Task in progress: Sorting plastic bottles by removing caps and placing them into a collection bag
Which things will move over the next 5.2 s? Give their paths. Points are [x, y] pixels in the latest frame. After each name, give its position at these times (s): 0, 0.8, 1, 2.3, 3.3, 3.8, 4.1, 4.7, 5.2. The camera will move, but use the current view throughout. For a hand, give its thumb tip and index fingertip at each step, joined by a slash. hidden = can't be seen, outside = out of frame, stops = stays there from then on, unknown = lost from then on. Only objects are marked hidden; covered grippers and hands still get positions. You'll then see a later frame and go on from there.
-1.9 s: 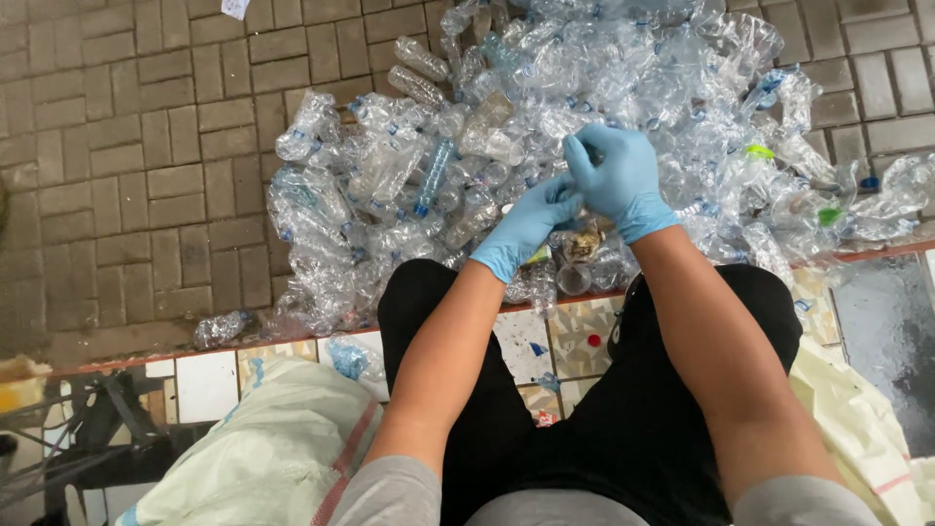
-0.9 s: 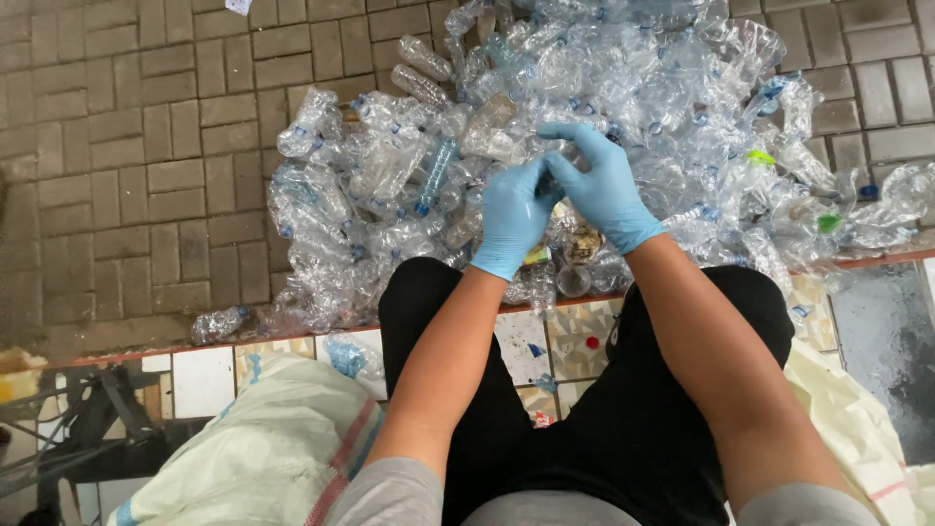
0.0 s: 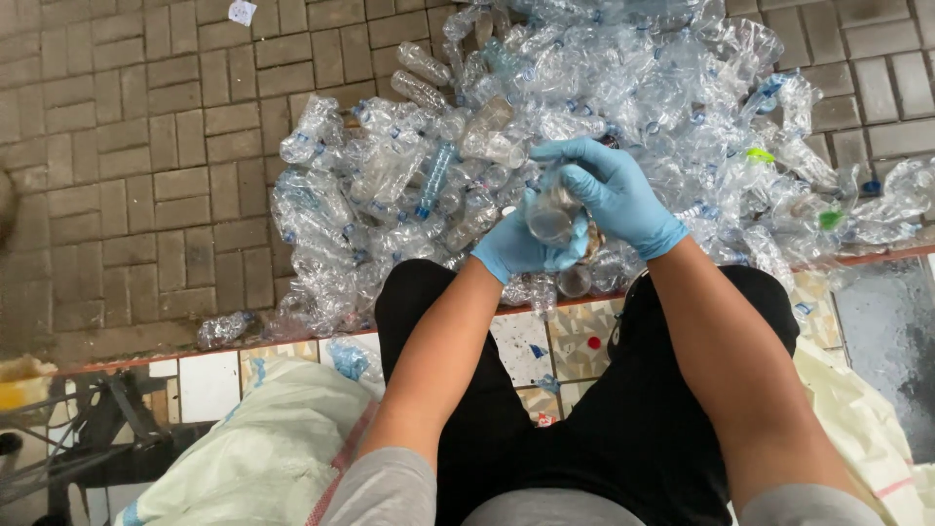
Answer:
clear crumpled plastic bottle: [554, 207] [575, 195] [576, 191] [299, 481] hidden hidden hidden hidden hidden
left hand: [524, 184]/[579, 216] [581, 212]/[585, 194] [581, 205]/[582, 196] [335, 501]/[278, 472] outside [470, 333]/[426, 291] [520, 173]/[495, 152] [500, 162]/[468, 129] [522, 171]/[481, 139]
right hand: [561, 172]/[538, 155] [576, 164]/[582, 165] [576, 160]/[584, 163] [301, 511]/[260, 427] [318, 481]/[265, 464] [546, 208]/[534, 191] [563, 232]/[561, 219] [528, 239]/[527, 238] [567, 265]/[565, 264]

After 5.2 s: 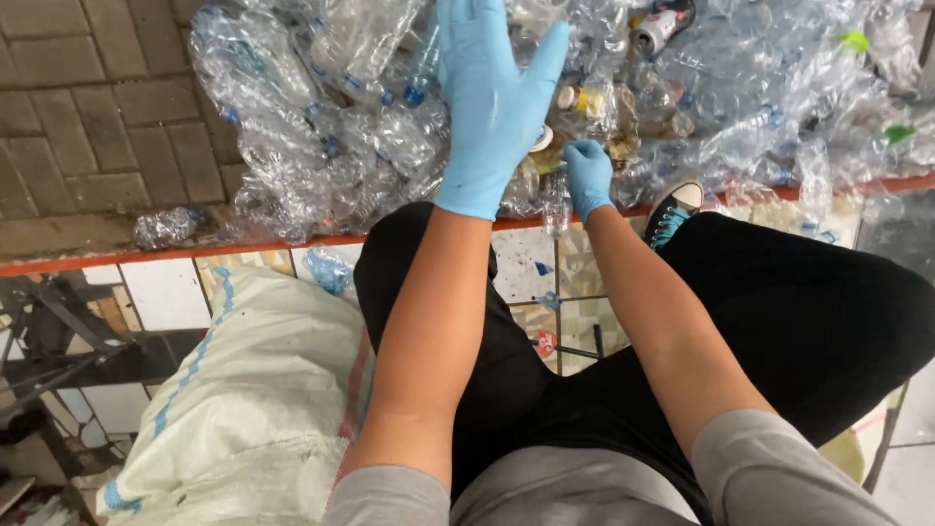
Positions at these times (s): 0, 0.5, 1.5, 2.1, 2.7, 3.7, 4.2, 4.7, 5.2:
clear plastic bottle with blue neck ring: hidden hidden hidden hidden hidden hidden hidden [608, 93] [611, 21]
left hand: [564, 31]/outside [562, 26]/outside [554, 13]/outside [547, 9]/outside [599, 110]/[588, 62] [598, 110]/[586, 65] [592, 99]/[581, 57] [587, 91]/[575, 47] [639, 69]/[592, 23]
right hand: [569, 151]/[566, 149] [567, 200]/[583, 208] [503, 143]/[510, 126] [470, 85]/[477, 73] outside unknown

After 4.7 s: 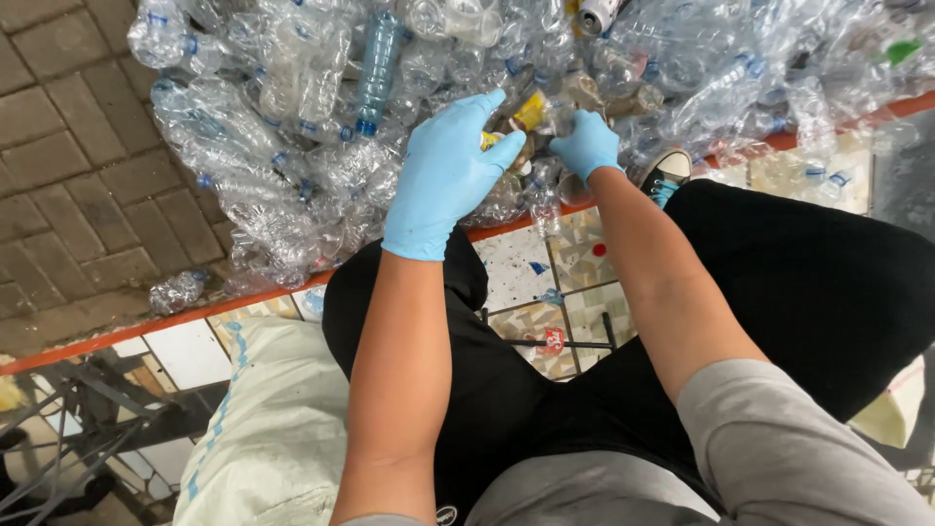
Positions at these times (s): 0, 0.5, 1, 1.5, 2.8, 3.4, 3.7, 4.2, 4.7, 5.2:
clear plastic bottle with blue neck ring: [580, 99] [523, 61] [578, 170] [571, 239] [559, 322] [550, 239] [583, 387] [535, 336] [548, 249] [571, 390]
left hand: [514, 137]/[496, 92] [548, 118]/[508, 63] [571, 281]/[581, 210] [571, 261]/[566, 227] [515, 320]/[554, 313] [578, 268]/[543, 243] [604, 388]/[603, 381] [478, 299]/[540, 295] [572, 263]/[537, 247] [581, 378]/[592, 391]
right hand: [557, 141]/[571, 126] [547, 77]/[542, 72] [657, 145]/[655, 27] [580, 203]/[591, 190] [569, 287]/[560, 266] [541, 191]/[543, 183] [693, 355]/[552, 289] [567, 366]/[570, 324] [515, 223]/[539, 215] [609, 419]/[568, 350]

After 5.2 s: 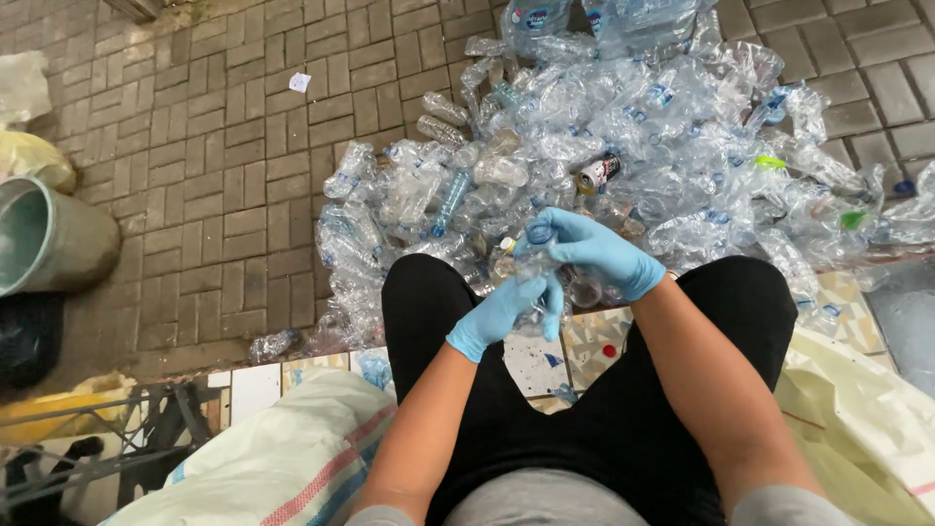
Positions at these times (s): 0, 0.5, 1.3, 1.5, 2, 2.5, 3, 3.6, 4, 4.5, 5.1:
clear plastic bottle with blue neck ring: [535, 270] [533, 281] [537, 242] [537, 243] [532, 248] [385, 300] outside outside outside hidden hidden
pale woven sack with red and blue stripes: [278, 456] [278, 456] [278, 456] [278, 456] [278, 456] [278, 456] [278, 456] [278, 456] [278, 456] outside outside
left hand: [545, 278]/[558, 309] [507, 283]/[548, 290] [504, 231]/[535, 228] [506, 230]/[534, 224] [510, 232]/[522, 213] [399, 316]/[365, 277] outside outside outside outside outside
right hand: [545, 254]/[530, 232] [554, 262]/[539, 248] [515, 231]/[527, 217] [513, 227]/[529, 216] [510, 241]/[519, 219] [389, 308]/[377, 255] outside/[214, 492] [251, 509]/outside [271, 494]/[218, 484] [308, 427]/[308, 423] [299, 380]/[291, 368]

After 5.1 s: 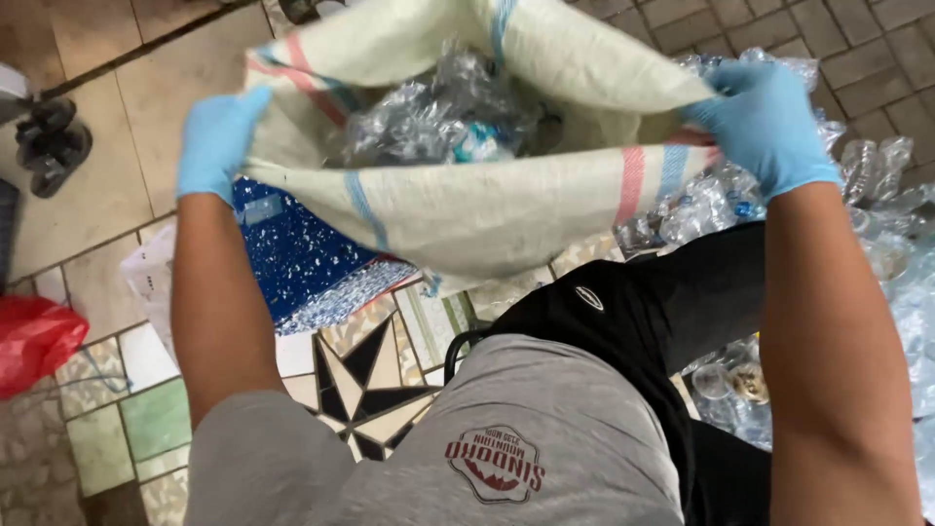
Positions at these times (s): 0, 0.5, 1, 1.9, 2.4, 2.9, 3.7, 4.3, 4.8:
pale woven sack with red and blue stripes: [467, 146] [452, 158] [461, 162] [548, 122] stops
clear plastic bottle with blue neck ring: hidden hidden hidden hidden [712, 356] [712, 356] [770, 359] outside [864, 389]
left hand: [248, 89]/[248, 110] [147, 44]/[183, 78] [231, 96]/[220, 119] [530, 146]/[522, 68] [899, 266]/outside unknown
right hand: [693, 110]/[699, 91] [676, 87]/[677, 92] [688, 92]/[687, 112] [867, 144]/[842, 135] unknown

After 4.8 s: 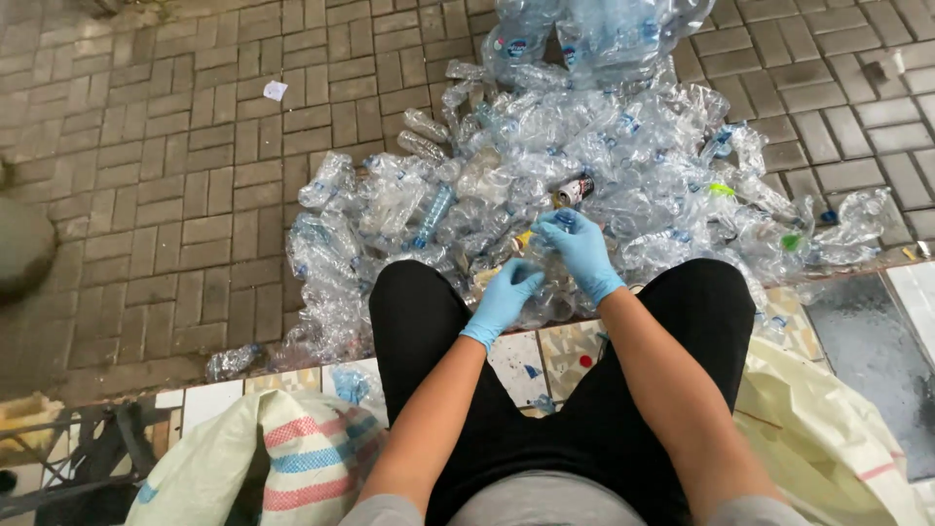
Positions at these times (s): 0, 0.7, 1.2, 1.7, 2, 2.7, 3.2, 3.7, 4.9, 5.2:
clear plastic bottle with blue neck ring: [544, 251] [539, 267] [534, 255] [537, 264] [539, 280] [547, 263] [537, 279] [539, 291] [555, 315] [553, 288]
left hand: [551, 284]/[534, 265] [524, 293]/[563, 284] [552, 284]/[530, 271] [551, 298]/[546, 285] [538, 302]/[561, 297] [569, 286]/[549, 268] [528, 273]/[543, 295] [521, 276]/[543, 304] [529, 303]/[575, 344] [566, 307]/[560, 291]
right hand: [540, 222]/[546, 213] [551, 234]/[542, 210] [521, 234]/[527, 223] [522, 241]/[523, 231] [554, 226]/[521, 219] [535, 223]/[548, 232] [546, 232]/[528, 220] [542, 239]/[541, 242] [577, 251]/[563, 274] [554, 225]/[549, 244]

